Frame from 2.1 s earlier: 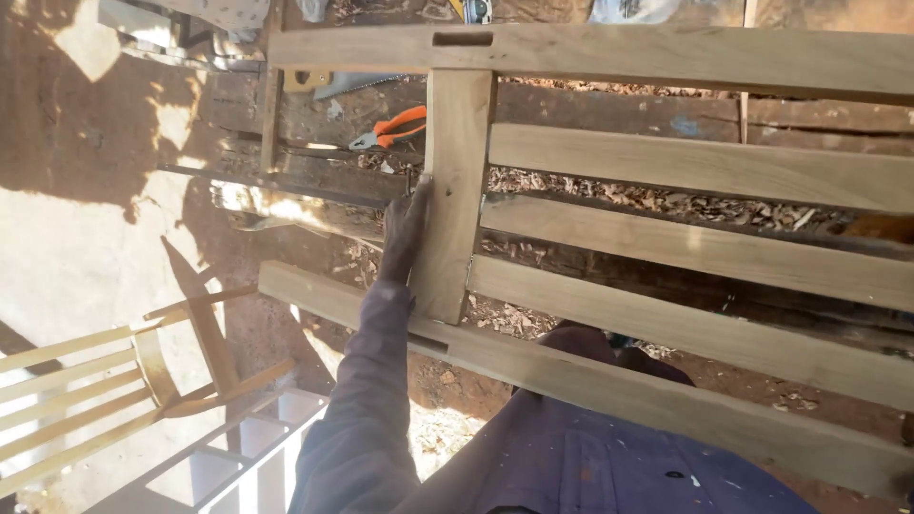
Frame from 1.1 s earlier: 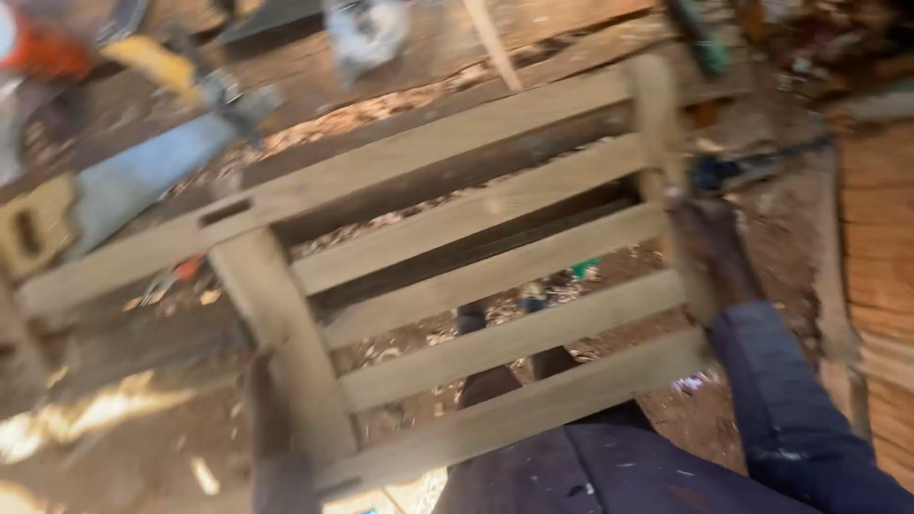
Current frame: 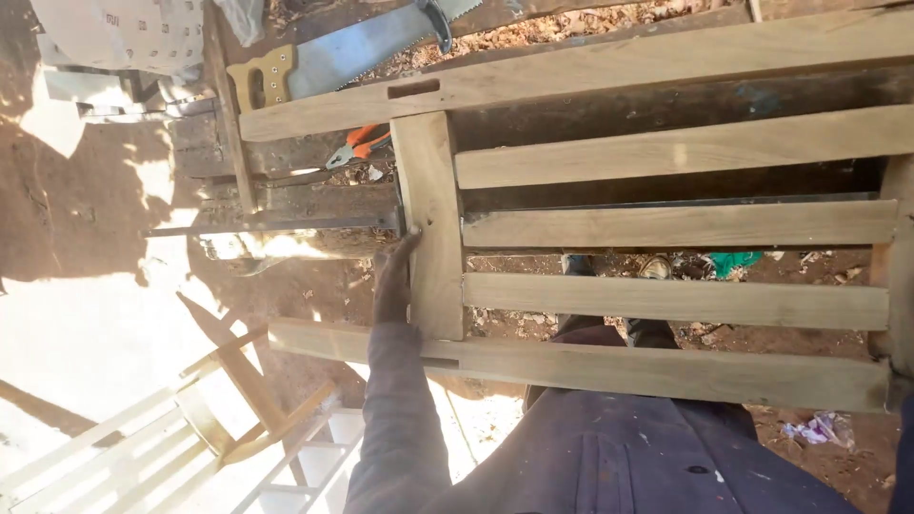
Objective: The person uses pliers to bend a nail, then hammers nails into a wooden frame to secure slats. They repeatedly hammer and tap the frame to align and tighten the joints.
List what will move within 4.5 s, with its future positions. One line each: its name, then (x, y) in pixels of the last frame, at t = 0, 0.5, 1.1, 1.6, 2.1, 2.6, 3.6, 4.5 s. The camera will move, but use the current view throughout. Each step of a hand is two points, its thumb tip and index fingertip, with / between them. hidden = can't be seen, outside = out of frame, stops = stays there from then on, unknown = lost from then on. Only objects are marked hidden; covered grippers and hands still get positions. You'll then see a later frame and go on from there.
slatted wooden chair-back frame: (614, 227) (611, 232) (612, 228) (641, 229) (634, 233) (632, 234) (629, 230) (631, 236)
left hand: (421, 253)/(417, 242) (410, 247)/(409, 274) (668, 159)/(638, 179) (722, 153)/(679, 191) (693, 148)/(666, 198) (691, 149)/(665, 200) stops

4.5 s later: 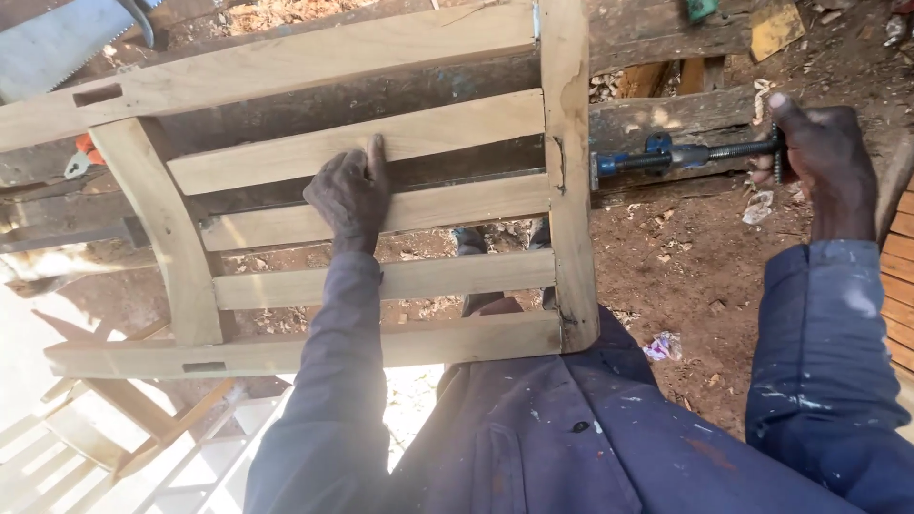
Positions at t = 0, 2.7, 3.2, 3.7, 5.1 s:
slatted wooden chair-back frame: (328, 221) (319, 215) (304, 212) (304, 212) (328, 223)
claw hammer with green grip: (700, 7) (700, 7) (700, 7) (700, 7) outside

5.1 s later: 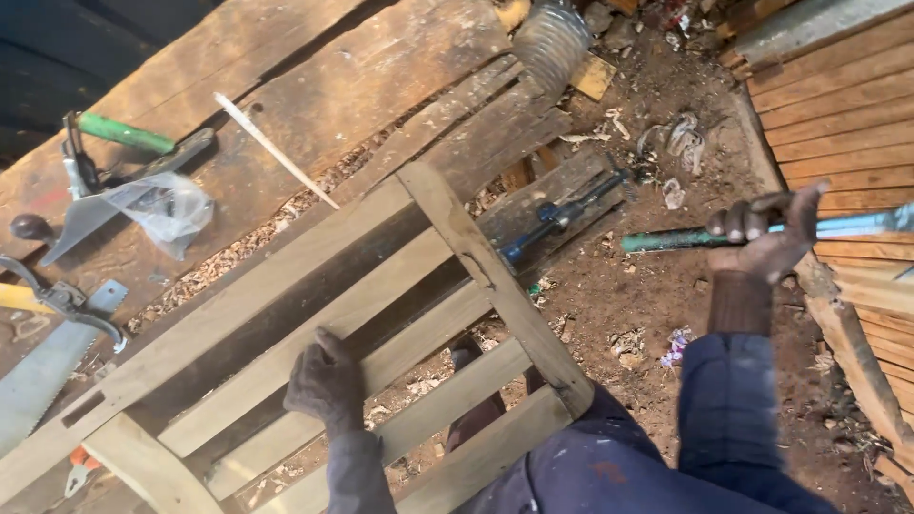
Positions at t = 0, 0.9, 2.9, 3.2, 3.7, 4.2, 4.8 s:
slatted wooden chair-back frame: (307, 421) (330, 405) (351, 367) (304, 432) (300, 396) stops
blue bar clamp with screw handle: (566, 214) (546, 216) hidden (544, 201) (547, 196) (559, 198) (571, 194)
claw hammer with green grip: (793, 230) (679, 267) hidden (557, 50) (579, 51) (586, 84) (586, 88)
left hand: (323, 334)/(334, 363) (394, 257)/(384, 286) (394, 197)/(395, 215) (386, 238)/(391, 256) (384, 214)/(383, 246) stops
right hand: (816, 198)/(758, 212) (710, 260)/(696, 253) unknown

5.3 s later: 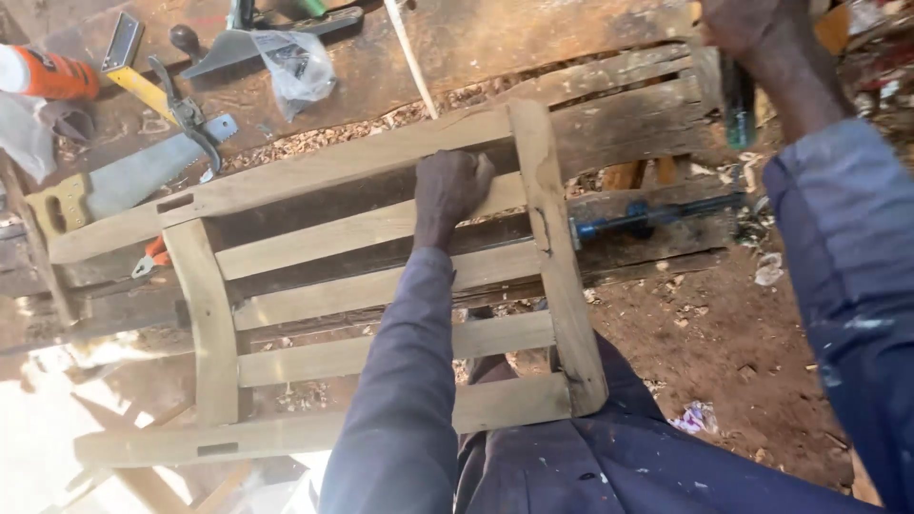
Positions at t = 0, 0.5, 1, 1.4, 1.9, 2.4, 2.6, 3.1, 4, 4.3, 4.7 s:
claw hammer with green grip: (737, 79) (571, 293) (391, 359) (370, 390) (363, 383) (366, 375) (359, 381) (416, 382) (572, 407) (558, 407) (555, 400)
small metal nail: hidden hidden hidden hidden (310, 392) (318, 385) (321, 382) (387, 338) (486, 272) (519, 252) (523, 259)
left hand: (480, 162)/(463, 190) (429, 177)/(427, 209) (229, 371)/(249, 391) (183, 385)/(214, 390) (296, 385)/(324, 350) (335, 370)/(365, 327) (307, 360)/(334, 346) (399, 402)/(407, 391) (492, 282)/(497, 274) (517, 255)/(525, 251) (518, 259)/(527, 255)
right hand: outside/(701, 28) (562, 296)/(566, 323) (378, 357)/(393, 363) (355, 396)/(370, 409) (333, 400)/(340, 387) (353, 388)/(376, 396) (343, 383)/(358, 398) (406, 404)/(402, 403) (543, 401)/(543, 396) (533, 402)/(531, 397) (531, 396)/(530, 389)

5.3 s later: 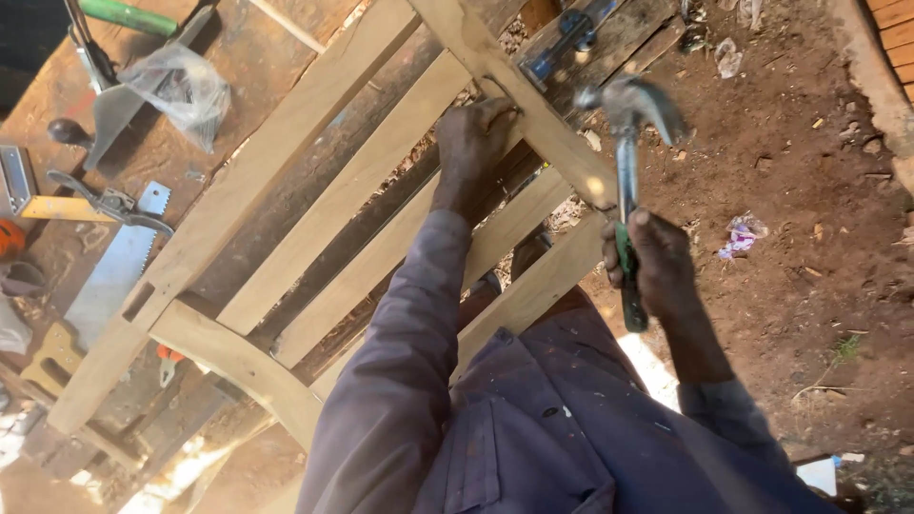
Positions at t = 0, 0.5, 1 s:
claw hammer with green grip: (628, 183) (585, 198) (559, 169)
right hand: (635, 220)/(602, 234) (598, 227)/(574, 241) (560, 204)/(550, 226)

